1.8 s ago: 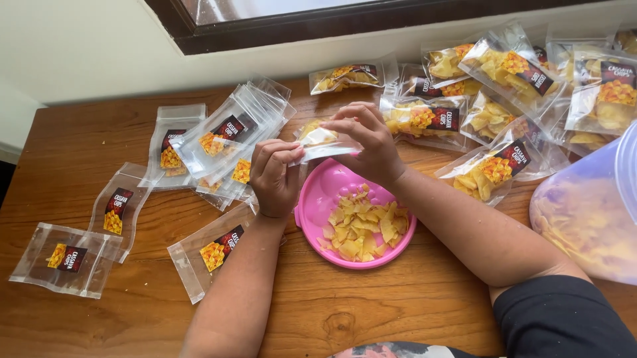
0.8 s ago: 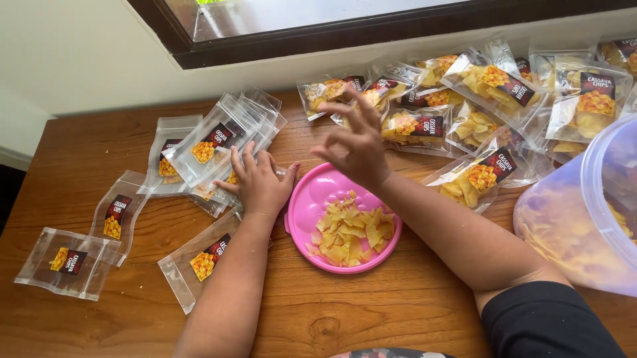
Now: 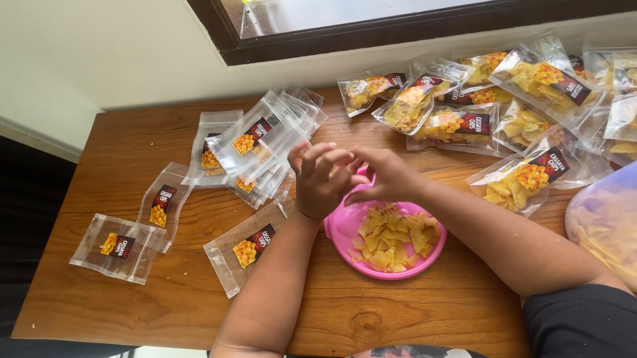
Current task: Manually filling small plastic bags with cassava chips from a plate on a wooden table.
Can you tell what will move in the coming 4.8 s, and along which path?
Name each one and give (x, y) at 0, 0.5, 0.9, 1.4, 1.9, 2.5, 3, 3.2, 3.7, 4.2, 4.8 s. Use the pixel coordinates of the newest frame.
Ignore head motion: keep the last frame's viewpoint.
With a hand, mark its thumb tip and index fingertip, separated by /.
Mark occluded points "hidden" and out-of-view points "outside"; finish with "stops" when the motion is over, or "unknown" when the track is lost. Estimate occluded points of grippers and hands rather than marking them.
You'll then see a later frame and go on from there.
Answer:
clear labelled zip bag: (297, 181) (314, 132) (304, 118) (332, 130) (330, 130) (324, 137) (316, 127) (303, 138) (310, 130) (301, 148) (338, 146)
left hand: (370, 178)/(353, 169) (346, 156)/(308, 136) (338, 150)/(292, 126) (368, 176)/(339, 150) (352, 161)/(342, 156) (343, 154)/(343, 159) (348, 163)/(348, 168) (346, 164)/(340, 171) (346, 164)/(340, 178) (345, 165)/(338, 180) (363, 166)/(348, 132)
right hand: (343, 203)/(341, 163) (356, 153)/(357, 153) (356, 148)/(350, 137) (358, 141)/(354, 122) (346, 159)/(344, 131) (351, 158)/(347, 128) (350, 164)/(345, 154) (355, 159)/(349, 157) (366, 147)/(365, 141) (362, 152)/(344, 155) (347, 175)/(370, 162)

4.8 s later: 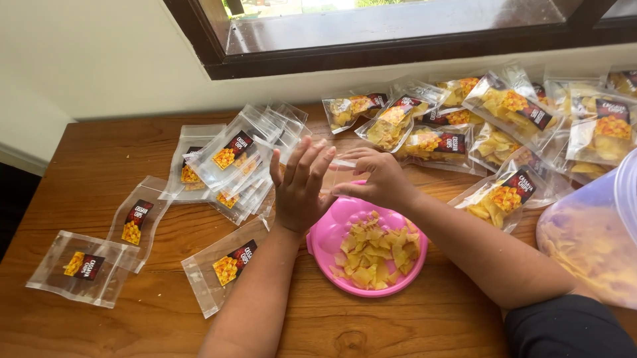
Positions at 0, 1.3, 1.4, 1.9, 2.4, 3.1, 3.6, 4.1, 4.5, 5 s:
clear labelled zip bag: (323, 164) (320, 181) (320, 182) (325, 180) (331, 192) (335, 194) (349, 198) (349, 200) (339, 195) (345, 197)
handful of yellow cassava chips: hidden hidden hidden hidden hidden (396, 233) (399, 194) hidden hidden hidden
left hand: (348, 184)/(334, 150) (351, 187)/(326, 152) (350, 189)/(324, 152) (359, 201)/(326, 153) (365, 218)/(328, 165) (365, 231)/(337, 164) (384, 231)/(356, 173) (386, 228)/(349, 168) (376, 218)/(333, 163) (377, 225)/(348, 166)
right hand: (332, 192)/(354, 179) (403, 215)/(405, 205) (403, 225)/(404, 210) (416, 256)/(402, 221) (427, 266)/(425, 242) (400, 244)/(404, 228) (400, 210)/(404, 199) (402, 206)/(408, 204) (382, 249)/(367, 232) (394, 240)/(390, 223)

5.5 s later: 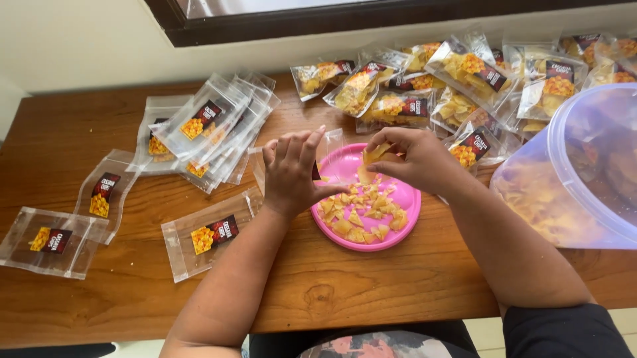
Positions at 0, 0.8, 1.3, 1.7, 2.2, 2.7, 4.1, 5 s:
clear labelled zip bag: (318, 161) (325, 166) (330, 169) (316, 163) (310, 164) (314, 163) (317, 164) (329, 170)
handful of yellow cassava chips: (374, 159) (359, 159) (346, 170) hidden hidden hidden hidden hidden
left hand: (351, 191)/(321, 132) (361, 194)/(328, 133) (363, 196)/(335, 137) (349, 190)/(302, 133) (345, 191)/(298, 130) (346, 189)/(303, 130) (348, 190)/(310, 131) (363, 196)/(335, 137)
right hand: (372, 171)/(374, 151) (358, 165)/(357, 145) (357, 170)/(361, 144) (374, 154)/(371, 140) (374, 193)/(358, 185) (395, 231)/(376, 191) (356, 208)/(347, 198) (365, 172)/(364, 154)

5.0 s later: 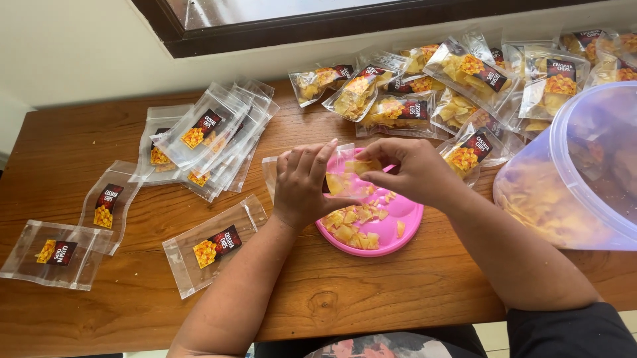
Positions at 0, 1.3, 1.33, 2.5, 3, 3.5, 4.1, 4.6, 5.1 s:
clear labelled zip bag: (328, 177) (306, 169) (307, 170) (319, 169) (316, 162) (328, 170) (330, 175) (280, 157) (300, 167)
handful of yellow cassava chips: hidden hidden hidden (346, 208) (370, 184) (364, 169) (353, 176) hidden hidden
left hand: (364, 201)/(334, 143) (338, 201)/(299, 138) (339, 202)/(300, 140) (346, 191)/(312, 140) (344, 183)/(308, 136) (361, 197)/(332, 142) (364, 200)/(332, 145) (329, 185)/(257, 136) (334, 196)/(287, 139)
right hand: (365, 177)/(363, 160) (345, 235)/(323, 209) (346, 232)/(324, 211) (360, 211)/(343, 208) (379, 191)/(362, 182) (358, 175)/(357, 160) (373, 172)/(355, 162) (368, 188)/(366, 155) (361, 221)/(351, 193)

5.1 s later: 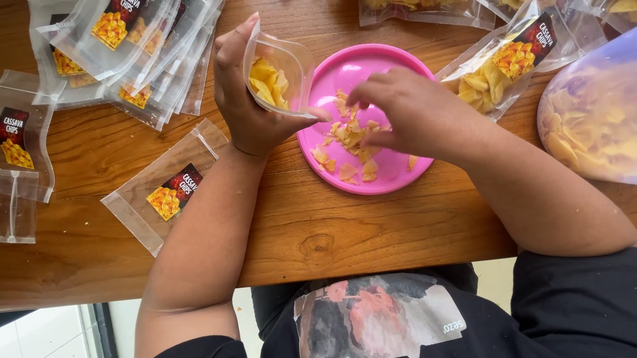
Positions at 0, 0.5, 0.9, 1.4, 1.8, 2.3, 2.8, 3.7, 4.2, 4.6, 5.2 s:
clear labelled zip bag: (276, 78) (279, 71) (282, 70) (283, 70) (284, 69) (286, 72) (287, 70) (300, 77) (314, 85) (262, 60) (253, 58)
left hand: (329, 122)/(249, 25) (329, 113)/(257, 21) (329, 116)/(259, 22) (329, 113)/(261, 22) (329, 115)/(262, 21) (328, 115)/(264, 22) (332, 112)/(265, 24) (351, 119)/(305, 25) (362, 123)/(323, 34) (325, 94)/(227, 9) (316, 99)/(216, 9)
right hand: (363, 148)/(350, 110) (362, 143)/(338, 105) (377, 173)/(347, 156) (379, 166)/(353, 143) (366, 160)/(355, 157) (366, 170)/(338, 143) (343, 163)/(326, 163) (371, 98)/(369, 84) (374, 78)/(359, 55) (384, 86)/(369, 52) (378, 128)/(344, 86)

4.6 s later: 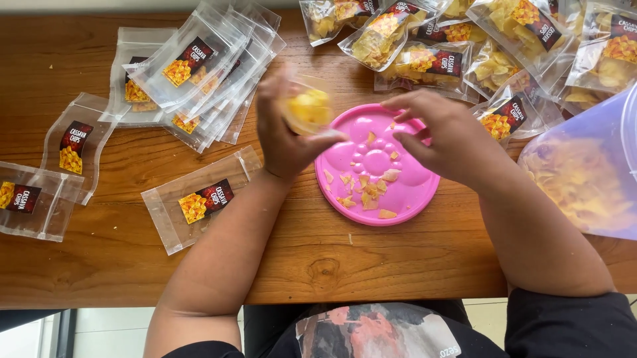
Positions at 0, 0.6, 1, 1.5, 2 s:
clear labelled zip bag: (307, 106) (300, 105) (299, 103) (302, 109) (315, 118)
left hand: (351, 136)/(287, 70) (344, 139)/(280, 69) (341, 138)/(279, 69) (347, 137)/(282, 72) (358, 150)/(298, 84)
right hand: (397, 136)/(387, 109) (389, 169)/(364, 133) (376, 197)/(352, 186) (360, 214)/(343, 204) (356, 221)/(348, 222)

